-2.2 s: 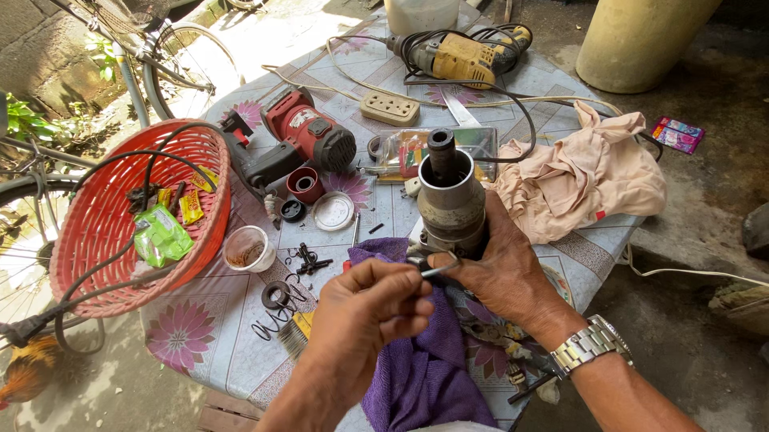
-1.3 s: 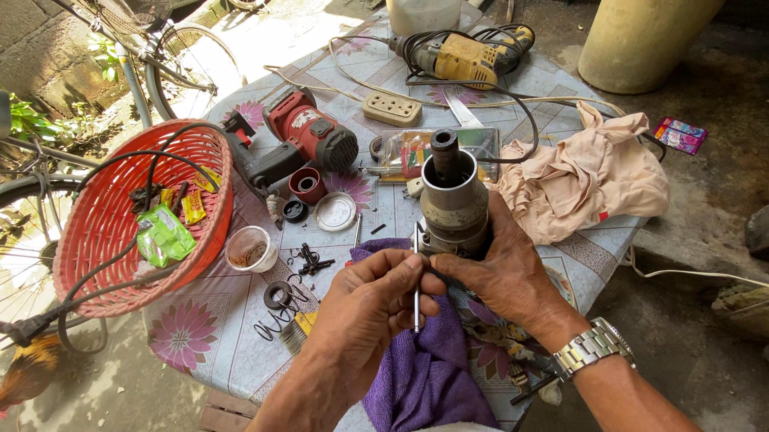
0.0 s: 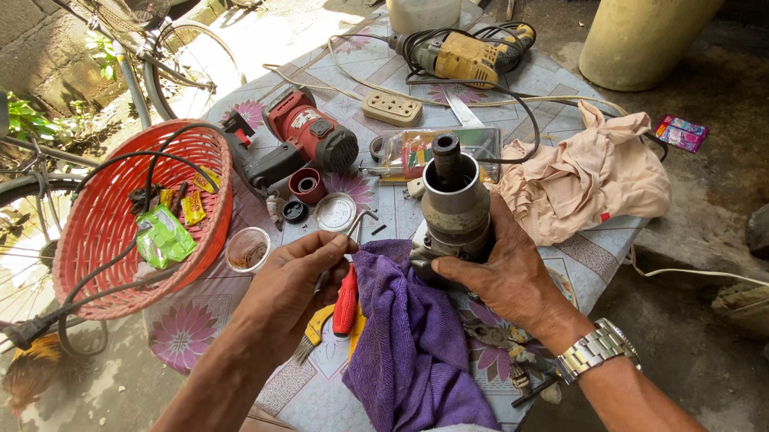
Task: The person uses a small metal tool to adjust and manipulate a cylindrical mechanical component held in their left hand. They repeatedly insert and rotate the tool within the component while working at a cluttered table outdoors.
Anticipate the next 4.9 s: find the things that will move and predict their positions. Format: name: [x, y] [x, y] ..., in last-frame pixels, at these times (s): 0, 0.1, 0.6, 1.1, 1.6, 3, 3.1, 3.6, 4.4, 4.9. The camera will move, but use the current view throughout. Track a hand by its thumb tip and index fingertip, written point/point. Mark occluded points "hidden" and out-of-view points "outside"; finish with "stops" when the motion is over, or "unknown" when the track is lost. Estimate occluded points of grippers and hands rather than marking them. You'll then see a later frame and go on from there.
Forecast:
metal L-shaped hex key: [346, 239] [362, 259] [408, 279] [417, 280] [418, 279] [385, 257] [383, 257] [379, 227] [385, 235] [390, 241]
left hand: [348, 239]/[359, 251] [357, 250]/[370, 258] [409, 268]/[421, 278] [418, 265]/[432, 276] [423, 257]/[429, 272] [376, 247]/[380, 253] [365, 261]/[374, 260] [356, 212]/[379, 217] [429, 159]/[423, 177] [380, 241]/[379, 247]

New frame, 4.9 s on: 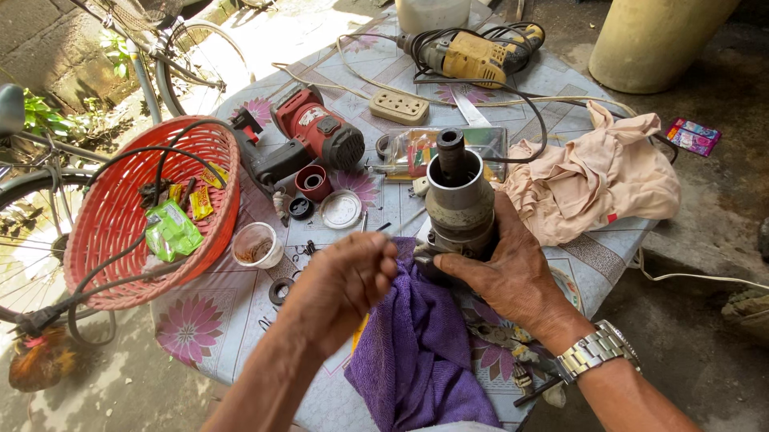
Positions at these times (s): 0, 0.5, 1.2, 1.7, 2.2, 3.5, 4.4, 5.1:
metal L-shaped hex key: [394, 238] [424, 287] [435, 280] [427, 280] [419, 253] hidden [416, 222] [436, 233]
cylindrical metal drill gear housing: [459, 203] [461, 202] [459, 203] [460, 203] [460, 203] [464, 205] [480, 182] [488, 176]
left hand: [384, 238]/[383, 244] [422, 275]/[436, 287] [433, 271]/[448, 280] [427, 263]/[440, 280] [420, 254]/[432, 278] [446, 176]/[457, 160] [399, 234]/[407, 230] [434, 232]/[438, 241]
right hand: [437, 264]/[463, 200] [440, 262]/[463, 201] [439, 262]/[464, 207] [439, 263]/[464, 198] [439, 265]/[461, 205] [445, 262]/[464, 191] [460, 233]/[472, 172] [471, 237]/[477, 174]

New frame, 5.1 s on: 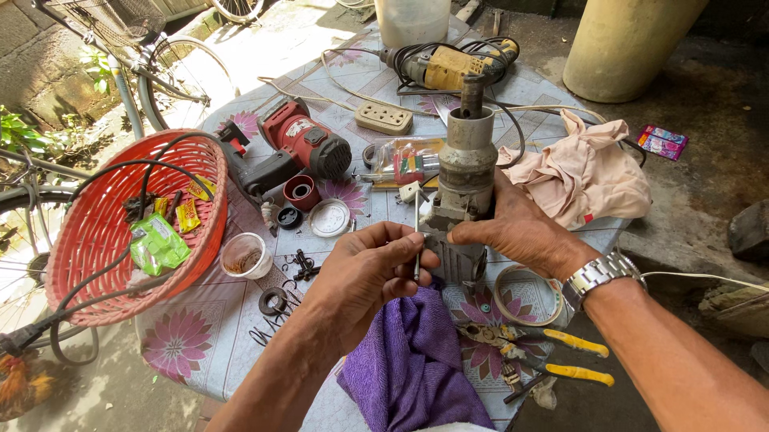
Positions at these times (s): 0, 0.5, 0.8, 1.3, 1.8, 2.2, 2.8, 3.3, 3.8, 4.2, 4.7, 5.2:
metal L-shaped hex key: [417, 235] [427, 278] [454, 291] [481, 289] [504, 253] [491, 276] [441, 266] [429, 255] [434, 248] [360, 248] [365, 258] [373, 244]
cylindrical metal drill gear housing: [465, 180] [448, 199] [446, 200] [443, 203] [447, 191] [446, 197] [444, 204] [444, 201] [445, 205] [442, 202] [445, 212] [438, 213]
left hand: [414, 235]/[419, 243] [426, 286]/[431, 292] [457, 295]/[461, 298] [489, 289]/[498, 298] [509, 244]/[533, 259] [490, 265]/[505, 275] [445, 273]/[453, 300] [431, 267]/[430, 292] [436, 262]/[445, 288] [364, 261]/[379, 287] [369, 267]/[386, 288] [375, 254]/[394, 274]
right hand: [451, 239]/[455, 179] [433, 256]/[447, 194] [433, 261]/[445, 200] [437, 269]/[447, 201] [465, 229]/[456, 193] [457, 252]/[455, 211] [434, 275]/[446, 216] [437, 274]/[449, 210] [431, 258]/[456, 208] [418, 260]/[428, 199] [457, 263]/[425, 215] [409, 238]/[433, 193]

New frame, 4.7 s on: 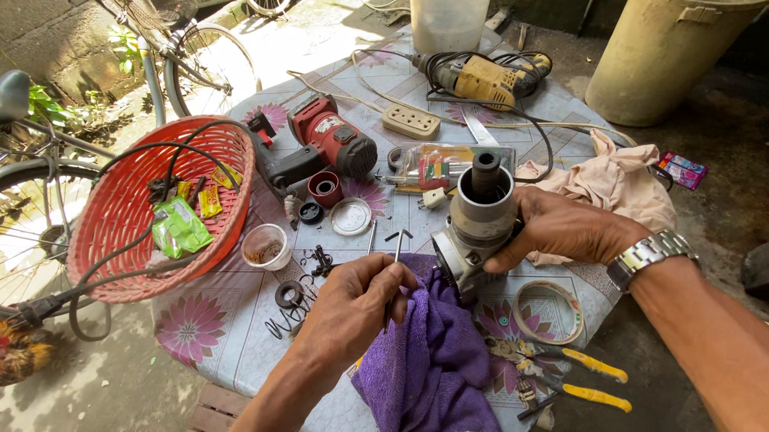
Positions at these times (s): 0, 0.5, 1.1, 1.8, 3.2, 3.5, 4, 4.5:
metal L-shaped hex key: [396, 259] [406, 246] [426, 252] [445, 253] [440, 274] [461, 267] [443, 260] [425, 248]
left hand: [401, 268]/[415, 291] [408, 255]/[424, 278] [427, 262]/[441, 285] [453, 258]/[463, 282] [442, 255]/[448, 284] [465, 252]/[479, 279] [448, 254]/[454, 285] [422, 251]/[422, 269]
right hand: [489, 272]/[457, 221] [442, 243]/[470, 200] [455, 253]/[459, 206] [450, 247]/[466, 199] [447, 253]/[466, 202] [456, 256]/[469, 206] [449, 256]/[467, 203] [441, 261]/[463, 214]

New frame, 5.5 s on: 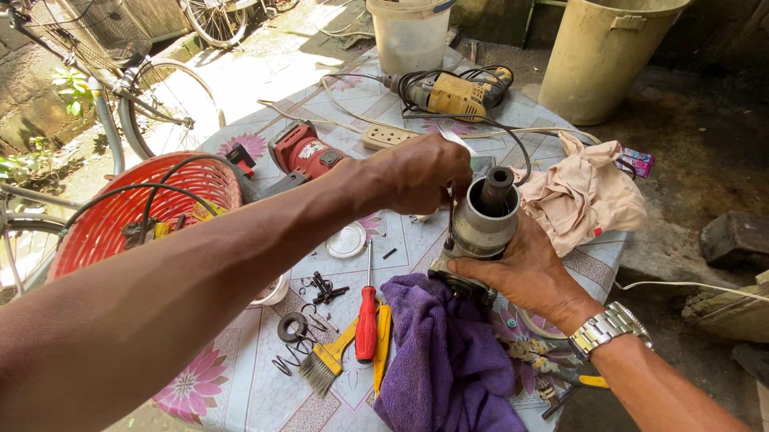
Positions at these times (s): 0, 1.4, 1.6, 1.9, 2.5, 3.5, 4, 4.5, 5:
metal L-shaped hex key: [452, 206] [445, 280] [448, 281] [448, 281] [461, 284] [459, 283] [465, 280] [461, 280] [426, 264]
left hand: [445, 199]/[457, 199] [450, 298]/[456, 307] [453, 295]/[462, 306] [457, 291]/[464, 305] [464, 276]/[478, 296] [461, 278]/[477, 299] [472, 274]/[488, 295] [465, 275]/[480, 301] [417, 273]/[420, 290]
right hand: [451, 269]/[462, 229] [444, 273]/[456, 249] [445, 274]/[456, 251] [448, 272]/[457, 254] [457, 264]/[464, 249] [455, 265]/[462, 252] [460, 265]/[468, 238] [461, 267]/[464, 251] [448, 279]/[456, 255]

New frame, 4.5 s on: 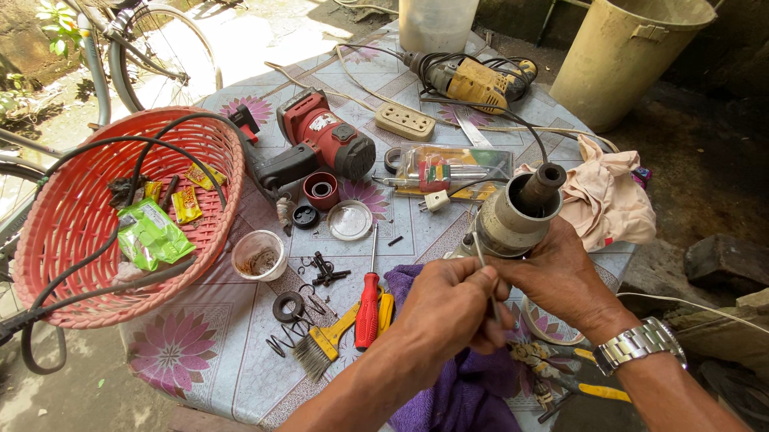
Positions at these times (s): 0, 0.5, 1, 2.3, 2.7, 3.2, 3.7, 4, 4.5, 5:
metal L-shaped hex key: [485, 272] [448, 252] [462, 199] [456, 267] [460, 263] [478, 273] [448, 221] [460, 200] [456, 189] [435, 245]
left hand: [491, 268]/[503, 297] [439, 260]/[438, 278] [452, 197]/[464, 191] [467, 278]/[457, 298] [473, 273]/[460, 297] [489, 264]/[484, 286] [432, 221]/[431, 226] [440, 183]/[465, 190] [451, 181]/[465, 183] [436, 263]/[441, 265]
right hand: [484, 259]/[488, 243] [470, 270]/[480, 246] [471, 266]/[482, 232] [471, 267]/[482, 243] [472, 263]/[486, 236] [474, 260]/[487, 232] [469, 265]/[486, 228] [470, 263]/[487, 219] [469, 262]/[489, 216] [469, 262]/[486, 225]

